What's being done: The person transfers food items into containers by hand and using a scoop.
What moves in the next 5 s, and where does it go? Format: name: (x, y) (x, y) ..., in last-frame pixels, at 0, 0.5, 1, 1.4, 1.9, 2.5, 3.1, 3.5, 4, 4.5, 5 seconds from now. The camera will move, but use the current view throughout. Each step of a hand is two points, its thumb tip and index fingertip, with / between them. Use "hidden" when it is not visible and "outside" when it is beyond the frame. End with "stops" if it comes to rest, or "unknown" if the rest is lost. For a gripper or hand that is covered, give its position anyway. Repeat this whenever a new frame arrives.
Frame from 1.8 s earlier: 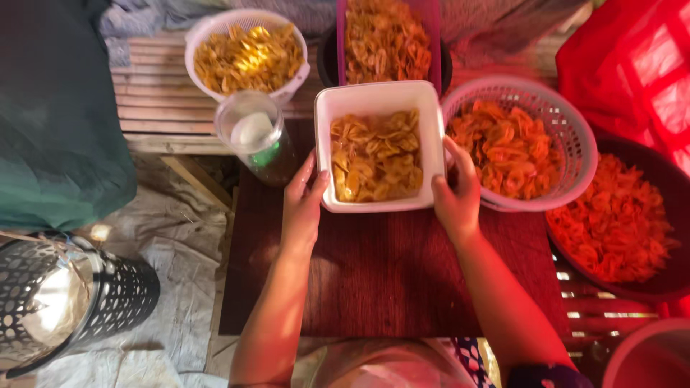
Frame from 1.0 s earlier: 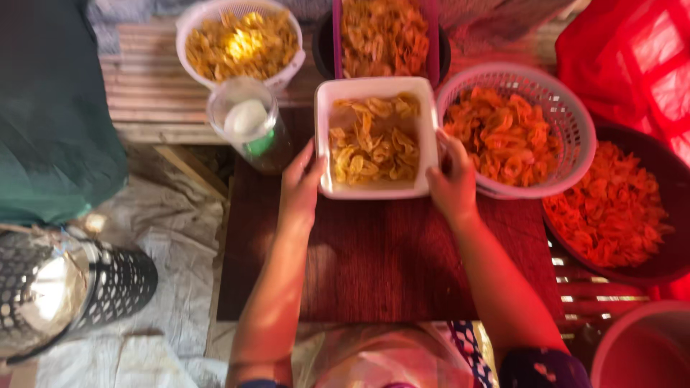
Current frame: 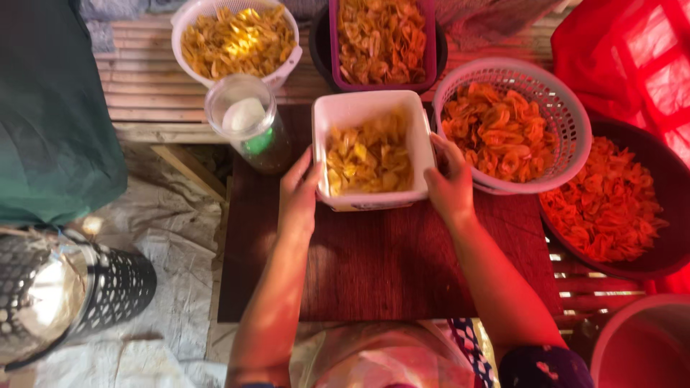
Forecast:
white square plastic tub of banana chips: (371, 151) (371, 148) (370, 141) (367, 145) (373, 150) (373, 127) (375, 141) (370, 133) (370, 140) (372, 131) (373, 135)
left hand: (319, 172)/(316, 152) (318, 168)/(313, 147) (317, 161)/(311, 142) (317, 165)/(313, 147) (320, 166)/(317, 148) (317, 147)/(312, 125) (321, 164)/(317, 144) (318, 156)/(314, 138) (318, 157)/(317, 140) (316, 153)/(313, 134) (318, 153)/(315, 134)
right hand: (430, 174)/(434, 139) (428, 171)/(433, 136) (428, 162)/(432, 126) (426, 174)/(432, 136) (429, 168)/(432, 133) (432, 162)/(439, 123) (432, 164)/(437, 128) (430, 170)/(437, 133) (429, 166)/(433, 130) (431, 158)/(435, 122) (430, 154)/(434, 119)

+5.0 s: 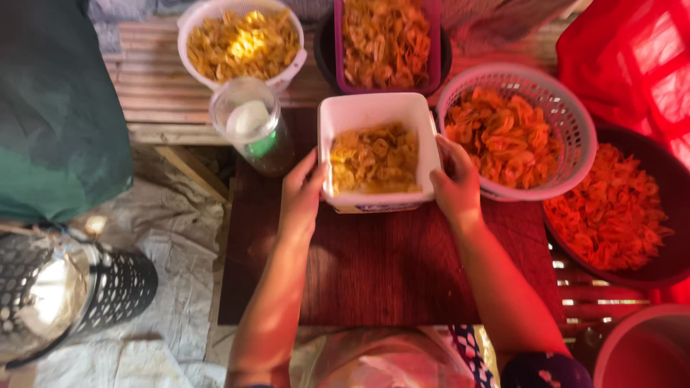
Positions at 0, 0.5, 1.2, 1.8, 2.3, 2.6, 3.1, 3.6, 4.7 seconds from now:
right hand: (434, 171)/(438, 137) (438, 172)/(443, 138) (440, 167)/(444, 133) (434, 179)/(443, 143) (433, 183)/(440, 148) (435, 180)/(439, 145) (433, 183)/(437, 148) (434, 178)/(438, 145) (435, 191)/(442, 156)

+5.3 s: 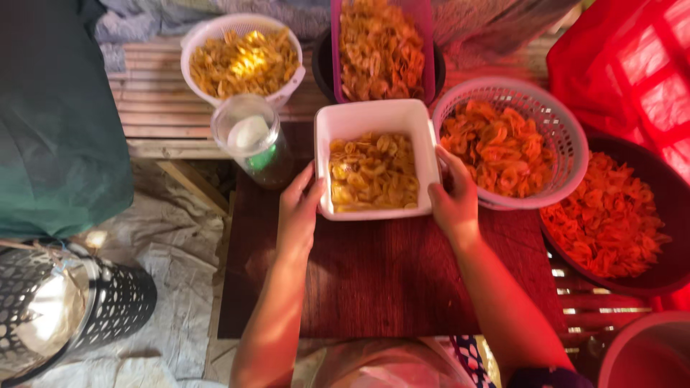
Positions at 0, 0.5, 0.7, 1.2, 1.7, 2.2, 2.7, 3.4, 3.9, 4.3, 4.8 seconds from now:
white square plastic tub of banana chips: (376, 161) (378, 156) (376, 161) (373, 158) (376, 154) (380, 154) (375, 147) (378, 146) (378, 139) (379, 144) (374, 147)
left hand: (323, 179)/(320, 158) (322, 175)/(318, 155) (323, 179)/(319, 159) (320, 174)/(314, 154) (320, 172)/(315, 151) (324, 171)/(321, 150) (319, 168)/(315, 145) (321, 164)/(318, 142) (321, 157)/(317, 136) (322, 161)/(320, 140) (320, 165)/(315, 142)
right hand: (433, 180)/(437, 145) (433, 179)/(439, 144) (433, 181)/(437, 146) (431, 177)/(436, 142) (433, 178)/(441, 143) (437, 180)/(444, 144) (431, 181)/(440, 143) (437, 173)/(444, 135) (435, 174)/(445, 137) (437, 168)/(445, 130) (433, 173)/(440, 134)

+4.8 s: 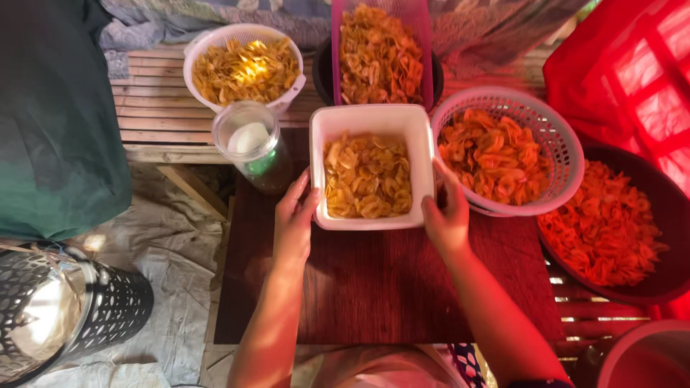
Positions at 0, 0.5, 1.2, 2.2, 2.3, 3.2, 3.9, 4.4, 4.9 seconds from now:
left hand: (319, 185)/(314, 163) (318, 180)/(316, 160) (320, 179)/(318, 158) (325, 180)/(321, 159) (328, 192)/(327, 174) (324, 183)/(324, 164) (322, 185)/(318, 164) (320, 192)/(319, 171) (322, 193)/(321, 175)
right hand: (429, 193)/(435, 156) (430, 191)/(438, 155) (431, 192)/(438, 150) (438, 197)/(444, 160) (436, 197)/(440, 161) (434, 200)/(440, 166) (434, 201)/(440, 166) (430, 207)/(438, 172) (431, 207)/(436, 173)

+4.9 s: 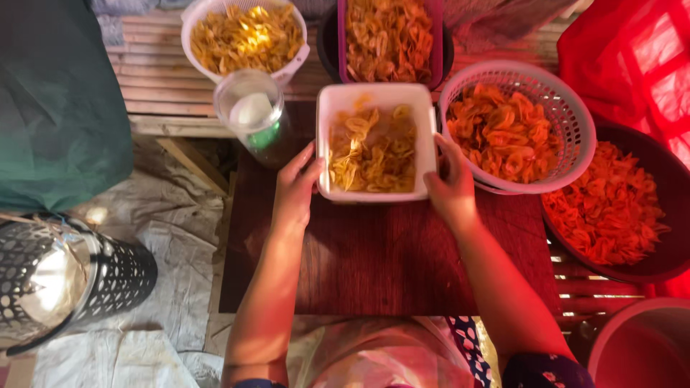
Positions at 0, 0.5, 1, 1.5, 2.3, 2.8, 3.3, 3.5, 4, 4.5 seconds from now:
white square plastic tub of banana chips: (375, 143) (376, 146) (375, 148) (379, 154) (378, 137) (379, 127) (375, 124) (379, 126) stops
left hand: (322, 164)/(321, 145) (323, 162)/(321, 143) (321, 163)/(320, 144) (324, 166)/(322, 149) (320, 157)/(316, 136) (321, 147)/(316, 124) (319, 146)/(314, 125) (321, 146)/(318, 125) stops
right hand: (435, 180)/(441, 144) (433, 172)/(439, 137) (431, 166)/(436, 132) (435, 171)/(438, 135) (434, 162)/(441, 126) (435, 157)/(444, 121) (435, 159)/(444, 122) (437, 153)/(446, 116) (439, 155)/(448, 118) (437, 164)/(446, 128)

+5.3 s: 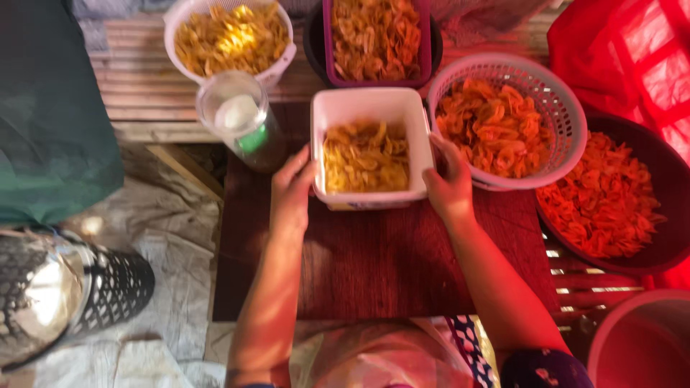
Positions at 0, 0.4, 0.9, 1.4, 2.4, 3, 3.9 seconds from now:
left hand: (316, 169)/(314, 149) (313, 159)/(312, 141) (317, 167)/(316, 150) (318, 170)/(320, 154) (320, 167)/(319, 147) (319, 156)/(317, 138) (319, 156)/(319, 133)

